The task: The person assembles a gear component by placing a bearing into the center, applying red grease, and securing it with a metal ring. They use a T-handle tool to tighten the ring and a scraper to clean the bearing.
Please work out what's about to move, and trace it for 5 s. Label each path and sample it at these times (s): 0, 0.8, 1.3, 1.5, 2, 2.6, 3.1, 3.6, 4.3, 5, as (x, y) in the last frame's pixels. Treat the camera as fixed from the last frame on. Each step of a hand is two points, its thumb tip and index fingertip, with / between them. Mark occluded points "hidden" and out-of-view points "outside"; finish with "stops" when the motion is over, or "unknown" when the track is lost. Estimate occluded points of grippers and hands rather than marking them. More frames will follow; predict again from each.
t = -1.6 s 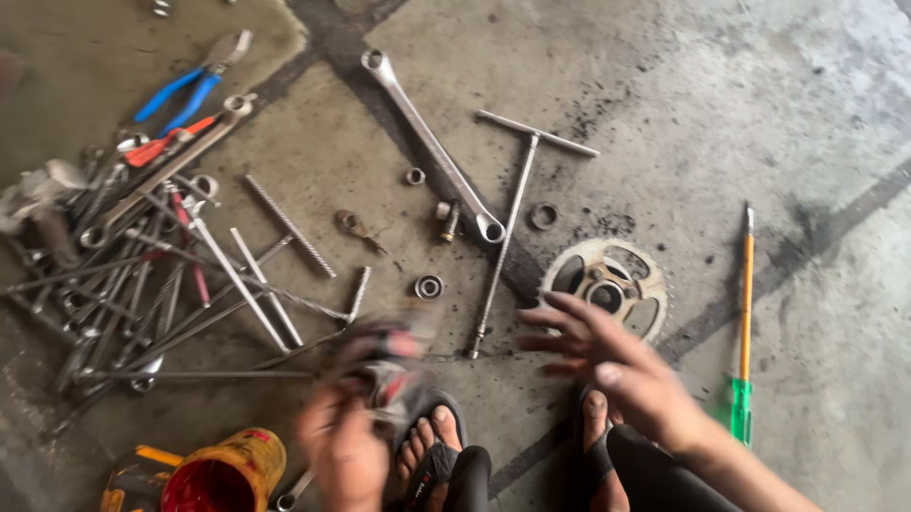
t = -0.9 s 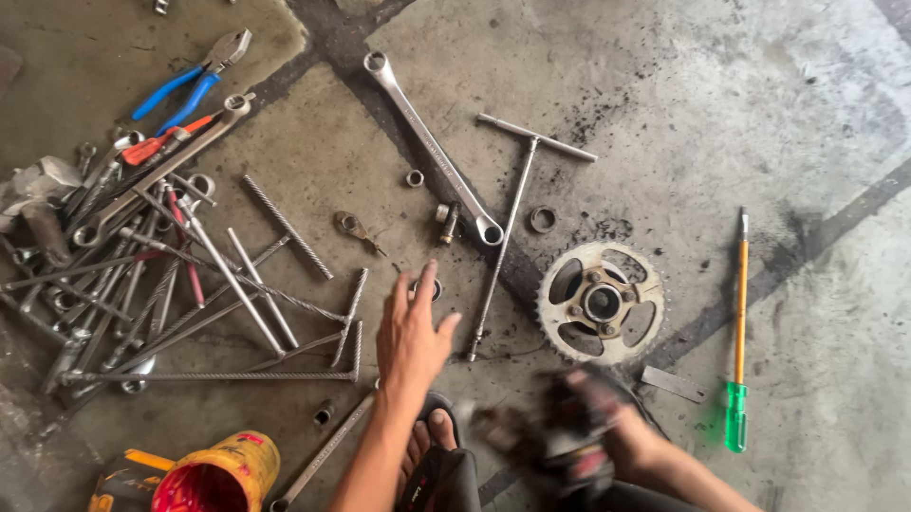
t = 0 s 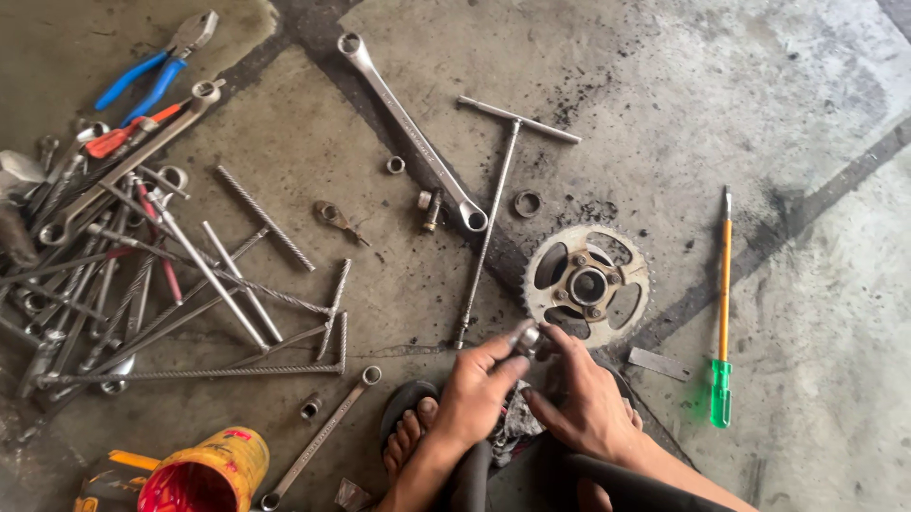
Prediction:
round steel ball bearing: (531, 340) (532, 334) (602, 257) (600, 281) (596, 287) (591, 294) stops
chrome T-handle socket wrench: (492, 216) (492, 216) (492, 216) (492, 216) (492, 216) (491, 222) (537, 258) (735, 257) (661, 361) (653, 383)
left hand: (527, 362)/(530, 318) (538, 346)/(547, 323) (588, 267)/(592, 273) (580, 271)/(582, 283) (600, 266)/(593, 277) (489, 275)/(473, 269) (559, 317)/(554, 309) (458, 225)/(455, 184) (588, 297)/(529, 235) (561, 282)/(532, 239)
right hand: (536, 396)/(554, 328) (647, 365)/(659, 342) (640, 365)/(644, 339) (637, 366)/(640, 343) (596, 374)/(593, 344) (570, 387)/(563, 360) (585, 262)/(582, 229) (743, 284)/(742, 254) (684, 417)/(691, 381) (693, 445)/(691, 410)

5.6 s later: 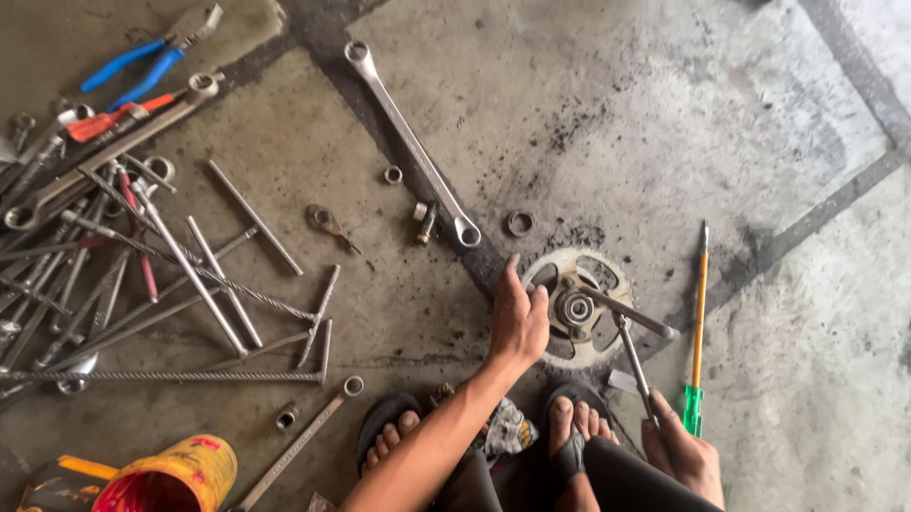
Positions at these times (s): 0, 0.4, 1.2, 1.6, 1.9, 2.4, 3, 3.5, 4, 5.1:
dirty patterned rag: (504, 430) (504, 430) (504, 430) (504, 430) (504, 430) (504, 430) (504, 430) (504, 443) hidden (436, 416)
chrome T-handle socket wrench: (639, 375) (693, 407) (696, 401) (636, 403) (641, 390) (669, 412) (665, 389) (730, 331) (740, 317) (740, 317)
left hand: (542, 287)/(517, 256) (543, 285)/(516, 256) (550, 287)/(521, 261) (549, 292)/(518, 263) (551, 291)/(520, 263) (548, 286)/(518, 257) (554, 290)/(518, 250) (490, 435)/(506, 423) (564, 410)/(553, 348) (388, 377)/(365, 347)
right hand: (657, 436)/(665, 399) (648, 437)/(655, 400) (658, 441)/(663, 408) (660, 433)/(663, 400) (659, 427)/(662, 395) (663, 434)/(663, 402) (685, 427)/(685, 397) (686, 384)/(700, 349) (579, 334)/(584, 297) (644, 398)/(650, 368)

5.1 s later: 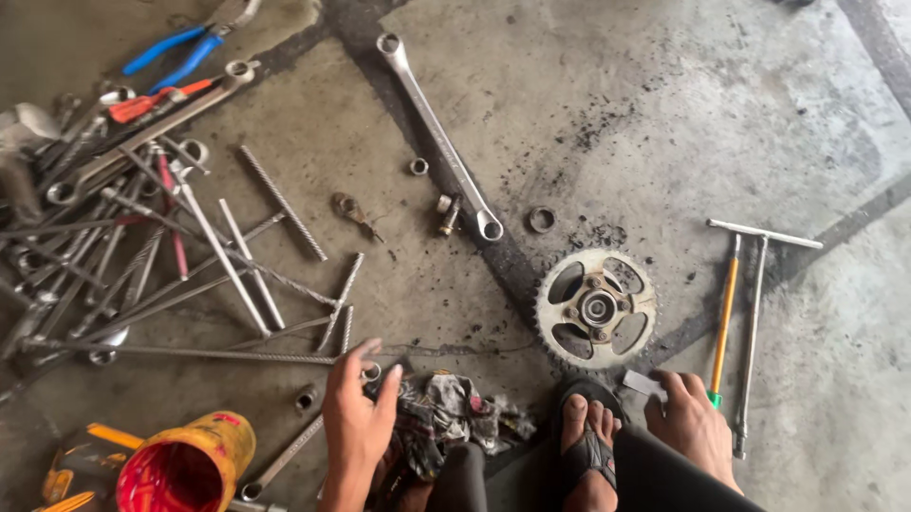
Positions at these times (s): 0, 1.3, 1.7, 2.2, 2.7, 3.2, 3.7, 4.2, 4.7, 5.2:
yellow tub of red grease: (186, 465) (186, 465) (186, 465) (186, 465) (186, 465) (177, 474) (307, 370) (453, 270) (462, 279) (462, 279)
flat metal scraper blade: (645, 385) hidden (609, 324) (603, 331) (666, 375) (672, 383) (673, 373) (674, 364) (701, 367) (687, 378)
left hand: (397, 369)/(375, 338) (536, 323)/(533, 317) (534, 322)/(529, 317) (533, 324)/(529, 310) (342, 365)/(301, 346) (216, 473)/(93, 497) (359, 399)/(236, 343) (458, 299)/(403, 224) (444, 326)/(427, 302) (395, 289)/(419, 268)
right hand: (648, 400)/(655, 370) (617, 338)/(601, 298) (613, 333)/(601, 295) (616, 351)/(602, 318) (675, 383)/(691, 356) (682, 363)/(720, 327) (678, 369)/(718, 328) (681, 370)/(713, 331) (675, 375)/(693, 335) (532, 329)/(529, 292)

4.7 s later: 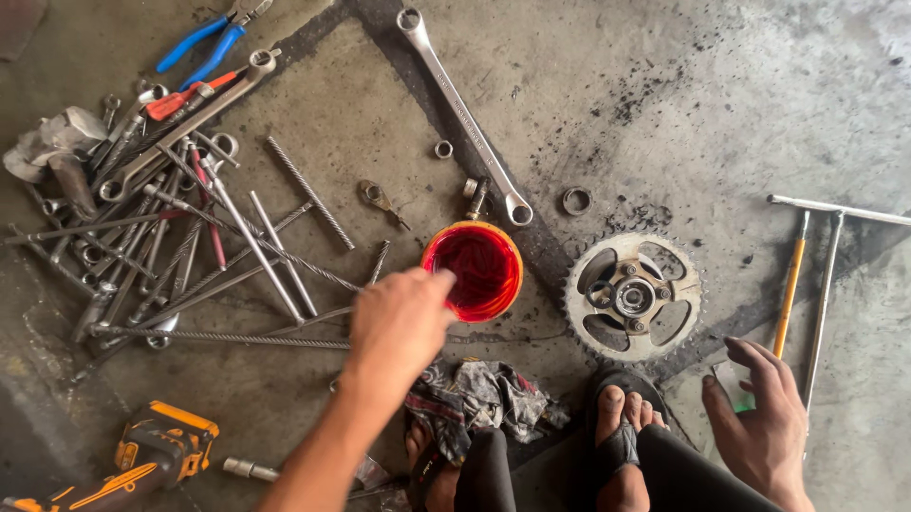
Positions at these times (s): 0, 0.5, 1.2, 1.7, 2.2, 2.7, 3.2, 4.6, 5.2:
yellow tub of red grease: (473, 272) (473, 272) (462, 284) (453, 296) (451, 289) (461, 283) (458, 290) stops
flat metal scraper blade: (730, 381) (713, 392) (713, 392) (713, 392) (713, 392) (713, 392) hidden hidden hidden
left hand: (452, 320)/(437, 294) (401, 283)/(428, 261) (388, 323)/(417, 278) (460, 370)/(445, 329) (492, 321)/(481, 282) (460, 310)/(479, 300) (619, 359)/(606, 297) (622, 348)/(616, 304) (618, 323)/(632, 295)
right hand: (707, 381)/(733, 338) (547, 324)/(547, 284) (509, 285)/(510, 269) (499, 298)/(500, 285) (496, 320)/(501, 281) (505, 320)/(511, 264) (674, 366)/(682, 328) (684, 370)/(700, 329) (699, 364)/(713, 328)

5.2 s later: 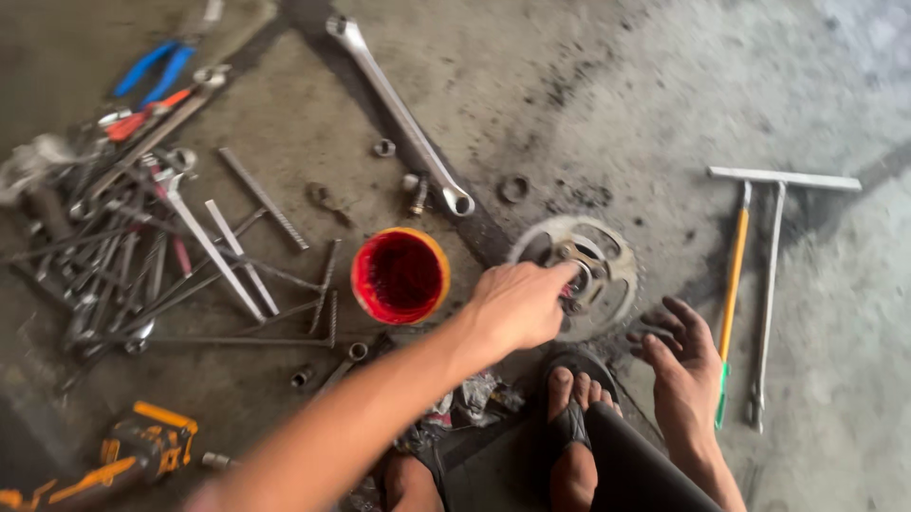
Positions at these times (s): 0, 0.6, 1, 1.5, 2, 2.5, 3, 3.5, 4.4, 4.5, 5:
dirty patterned rag: (463, 398) (463, 398) (463, 398) (463, 398) (463, 398) (463, 398) (463, 398) (463, 398) (463, 398) (420, 419) (402, 410)
left hand: (550, 303)/(568, 274) (587, 389)/(550, 292) (614, 267)/(635, 300) (513, 260)/(549, 225) (532, 303)/(537, 288) (530, 294)/(535, 272) (596, 238)/(620, 240) (553, 312)/(538, 325) (419, 403)/(434, 360) (423, 399)/(441, 360) (466, 375)/(485, 388)
right hand: (649, 339)/(665, 300) (650, 336)/(661, 299) (670, 329)/(673, 301) (676, 332)/(680, 301) (673, 338)/(682, 305) (678, 339)/(683, 307) (683, 337)/(679, 311) (682, 338)/(679, 310) (511, 438)/(476, 399) (465, 432)/(437, 393) (462, 428)/(473, 354)

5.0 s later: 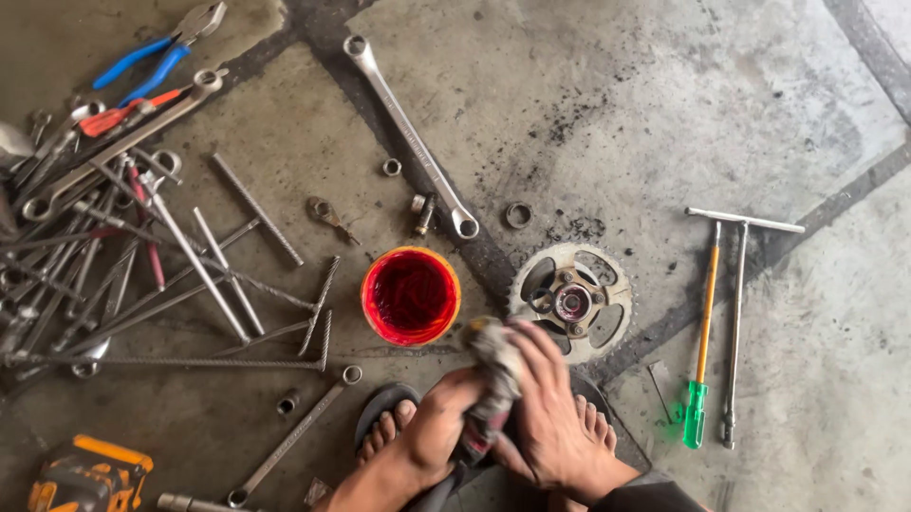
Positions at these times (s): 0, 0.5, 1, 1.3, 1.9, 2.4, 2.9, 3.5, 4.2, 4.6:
dirty patterned rag: (491, 381) (509, 386) (491, 410) (499, 412) (499, 412) (499, 412) (499, 412) (499, 412) (497, 407) (490, 432)
left hand: (481, 379)/(501, 391) (524, 382)/(530, 382) (530, 306)/(528, 302) (553, 290)/(548, 296) (560, 290)/(556, 296) (563, 289)/(556, 294) (580, 295)/(566, 302) (584, 297)/(576, 301) (480, 408)/(484, 403) (477, 421)/(475, 417)
right hand: (490, 426)/(508, 350) (518, 416)/(536, 362) (542, 441)/(523, 403) (654, 377)/(649, 352) (688, 361)/(696, 339) (686, 340)/(715, 322) (665, 373)/(693, 368) (664, 374)/(687, 371) (662, 381)/(683, 365) (655, 366)/(667, 354)

